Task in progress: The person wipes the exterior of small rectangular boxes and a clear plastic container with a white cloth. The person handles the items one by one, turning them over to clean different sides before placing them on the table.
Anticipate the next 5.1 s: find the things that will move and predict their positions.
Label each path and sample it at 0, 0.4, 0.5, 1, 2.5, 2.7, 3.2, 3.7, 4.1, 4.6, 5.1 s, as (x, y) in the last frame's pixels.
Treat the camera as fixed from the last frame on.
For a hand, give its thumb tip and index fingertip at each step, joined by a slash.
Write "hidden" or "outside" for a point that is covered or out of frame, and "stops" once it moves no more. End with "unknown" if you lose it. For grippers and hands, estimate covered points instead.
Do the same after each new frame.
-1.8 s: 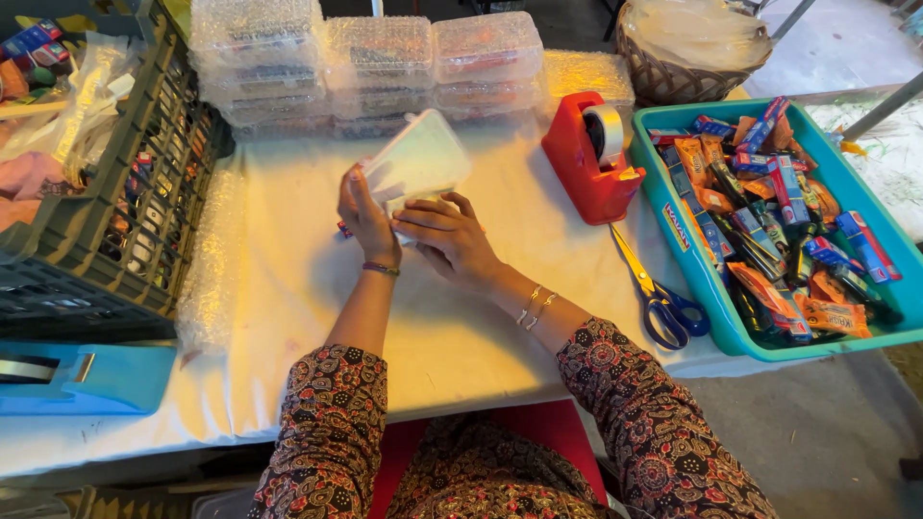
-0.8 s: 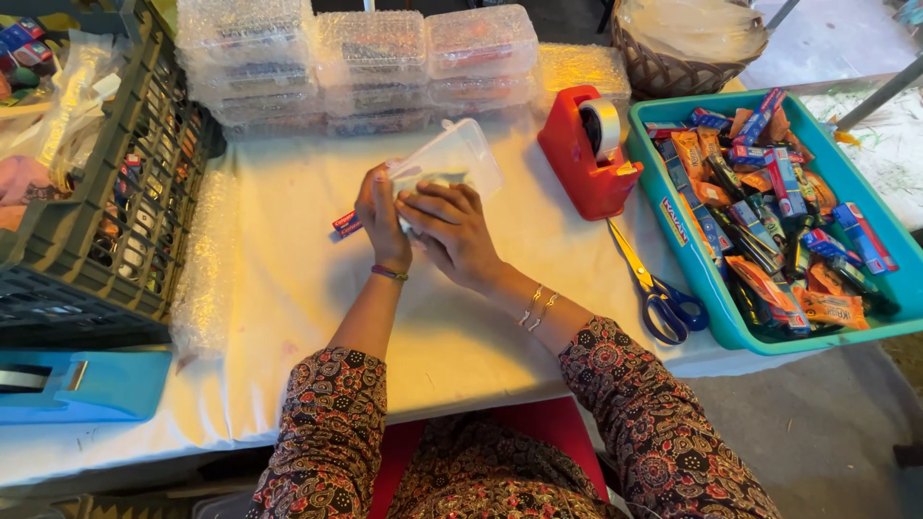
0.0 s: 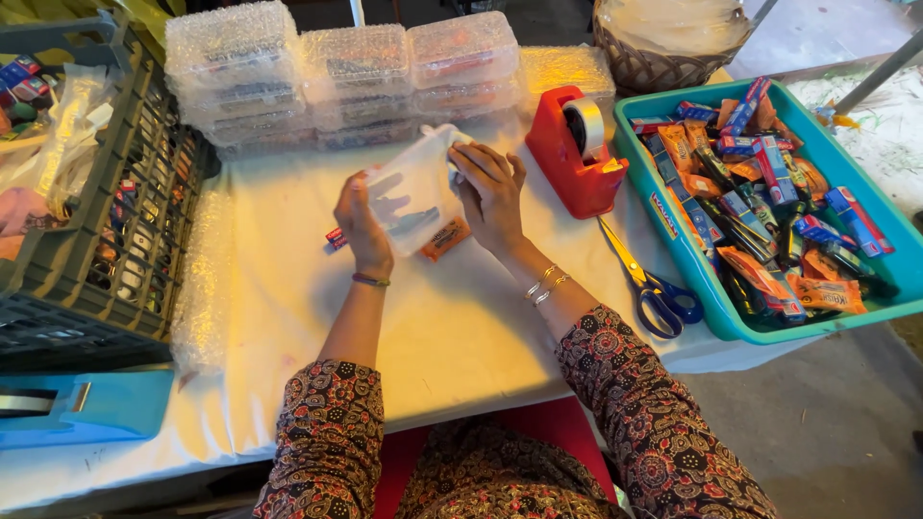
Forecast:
clear plastic container: (418, 190) (438, 185) (437, 180) (426, 175) (448, 178) stops
white cloth: (456, 156) (426, 196) (418, 201) (423, 196) (435, 202) (441, 199) (430, 210) (465, 196) (489, 179) (468, 196) (429, 219)
left hand: (353, 185)/(373, 173) (377, 187)/(395, 177) (368, 186)/(388, 176) (348, 179)/(391, 158) (436, 200)/(417, 175) (437, 200)/(423, 173) (445, 207)/(426, 177) (448, 207)/(429, 177) (450, 209)/(431, 180) (449, 211)/(430, 183) (439, 208)/(427, 183)
right hand: (462, 182)/(450, 155) (423, 233)/(406, 197) (413, 253)/(389, 214) (418, 238)/(405, 189) (443, 214)/(428, 190) (439, 223)/(422, 197) (441, 222)/(429, 208) (470, 193)/(457, 178) (480, 185)/(470, 173) (460, 203)/(453, 189) (432, 234)/(425, 220)

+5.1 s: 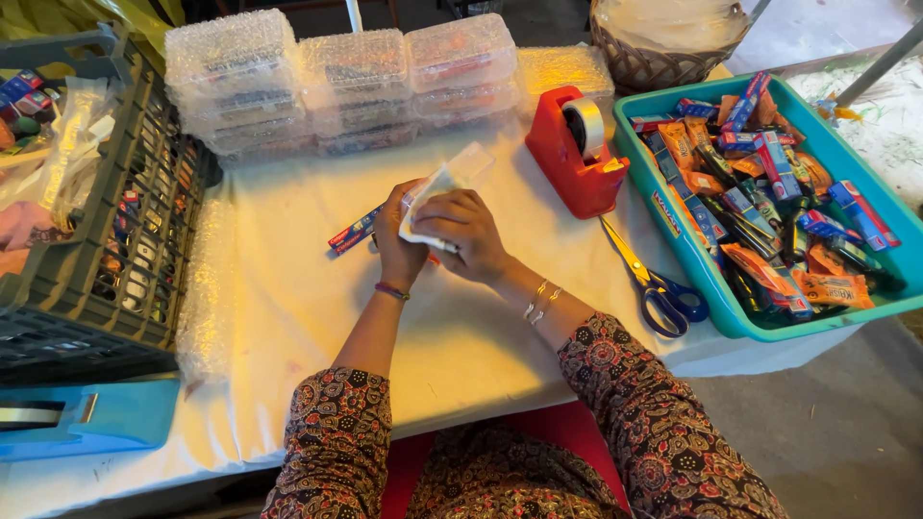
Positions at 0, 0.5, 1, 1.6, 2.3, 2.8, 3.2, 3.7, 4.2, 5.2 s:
clear plastic container: (447, 183) (447, 186) (453, 185) (450, 184) (451, 182) (455, 185) (464, 165) (461, 189) (451, 176) (458, 180)
white cloth: (425, 221) (454, 209) (486, 181) (472, 190) (467, 193) (500, 165) (506, 156) (490, 162) (476, 159) (479, 160)
left hand: (437, 209)/(424, 185) (446, 212)/(426, 184) (448, 211)/(428, 185) (449, 212)/(429, 184) (447, 210)/(427, 184) (448, 210)/(427, 184) (452, 208)/(430, 176) (464, 220)/(441, 182) (449, 209)/(426, 184) (454, 212)/(433, 184)
right hand: (429, 235)/(421, 222) (455, 203)/(447, 190) (481, 178)/(473, 169) (467, 192)/(459, 180) (467, 192)/(458, 178) (494, 168)/(487, 155) (510, 145)/(499, 133) (482, 175)/(477, 157) (464, 186)/(453, 157) (474, 183)/(457, 156)

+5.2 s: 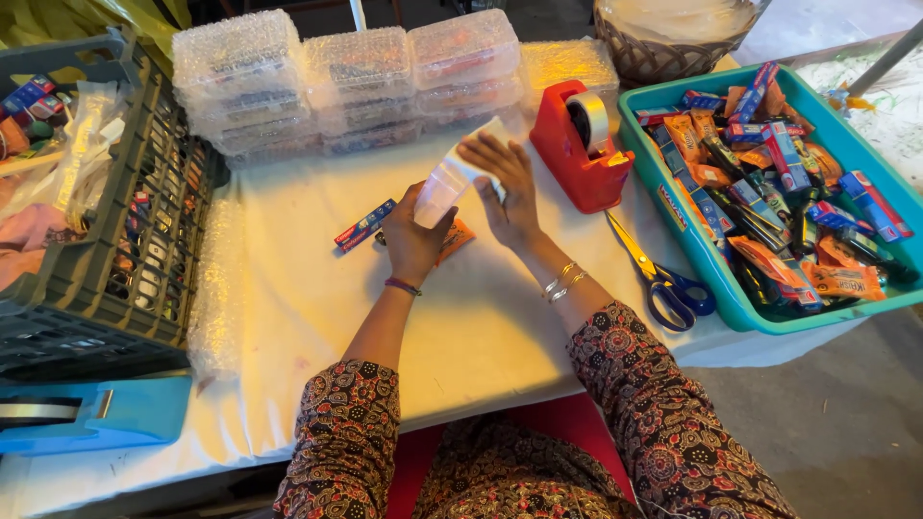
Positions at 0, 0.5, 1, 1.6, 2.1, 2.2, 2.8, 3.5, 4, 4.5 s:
clear plastic container: (459, 176) (460, 177) (463, 178) (463, 187) (464, 180) (463, 184) (468, 184) (473, 200) (456, 183) (449, 176)
white cloth: (479, 156) (477, 157) (480, 155) (486, 159) (485, 153) (476, 169) (501, 155) (504, 169) (429, 207) (426, 217)
left hand: (455, 208)/(434, 181) (461, 210)/(439, 181) (463, 213)/(446, 183) (462, 214)/(444, 182) (462, 215)/(443, 183) (462, 214)/(441, 182) (466, 219)/(448, 180) (483, 235)/(452, 174) (451, 218)/(435, 202) (442, 217)/(428, 192)
right hand: (474, 178)/(457, 151) (469, 180)/(454, 155) (474, 177)/(460, 150) (481, 170)/(470, 143) (475, 178)/(463, 151) (475, 177)/(465, 149) (506, 155)/(486, 137) (515, 161)/(494, 161) (432, 215)/(417, 184) (435, 221)/(427, 196)

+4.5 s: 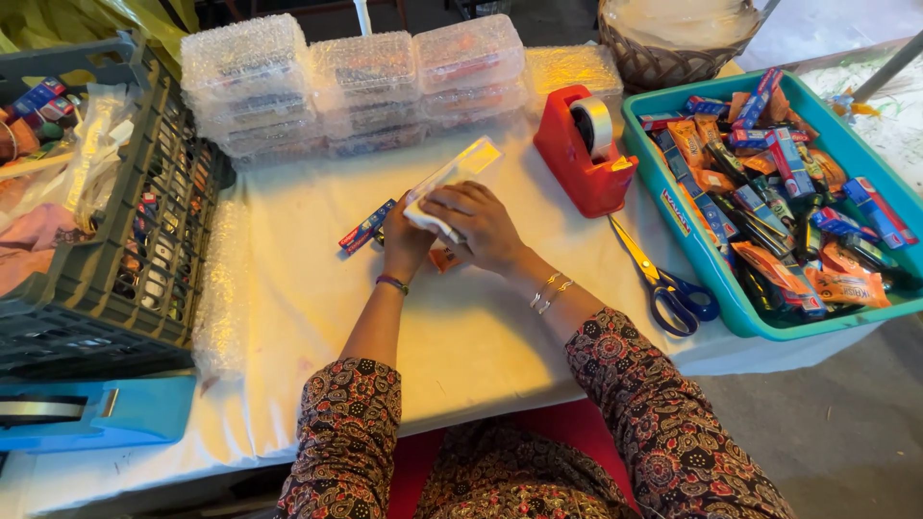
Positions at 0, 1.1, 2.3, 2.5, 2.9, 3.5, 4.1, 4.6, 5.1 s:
white cloth: (430, 218) (450, 207) (481, 181) (431, 223) (485, 177) (491, 174) (498, 170) (451, 209) (444, 214)
right hand: (439, 221)/(431, 197) (455, 207)/(448, 184) (469, 181)/(472, 163) (437, 229)/(427, 207) (477, 179)/(477, 163) (477, 177)/(479, 162) (482, 174)/(484, 158) (448, 215)/(443, 195) (445, 218)/(439, 199)

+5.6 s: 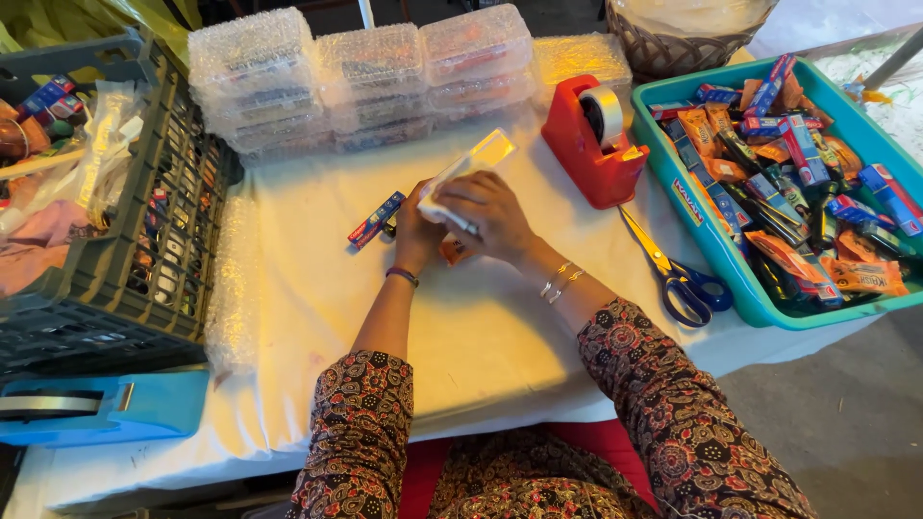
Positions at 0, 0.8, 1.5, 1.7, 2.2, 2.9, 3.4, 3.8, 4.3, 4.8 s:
white cloth: (444, 212) (487, 187) (503, 160) (516, 152) (528, 155) (460, 188) (479, 162) (500, 155) (488, 163) (465, 180)
right hand: (451, 213)/(448, 192) (470, 193)/(470, 176) (489, 165)/(491, 150) (522, 142)/(509, 138) (538, 146)/(522, 125) (463, 198)/(459, 170) (478, 181)/(471, 161) (494, 167)/(489, 152) (487, 175)/(481, 162) (469, 191)/(464, 177)

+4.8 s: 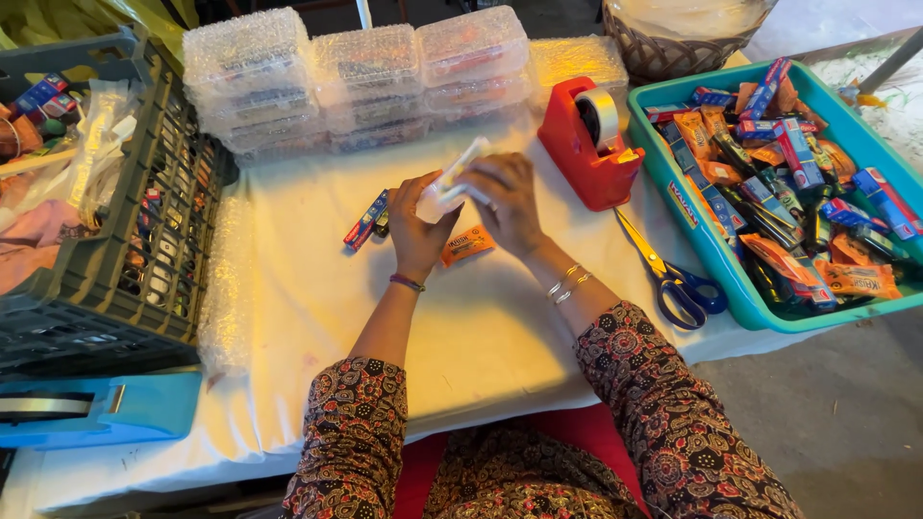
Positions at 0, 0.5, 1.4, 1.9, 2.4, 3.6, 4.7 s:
white cloth: (463, 180) (451, 191) (461, 182) (490, 158) (475, 163) (481, 155) (494, 169)
right hand: (467, 191)/(461, 178) (458, 204)/(451, 189) (464, 196)/(457, 180) (484, 171)/(481, 155) (474, 180)/(471, 168) (486, 174)/(472, 159) (491, 181)/(483, 164)

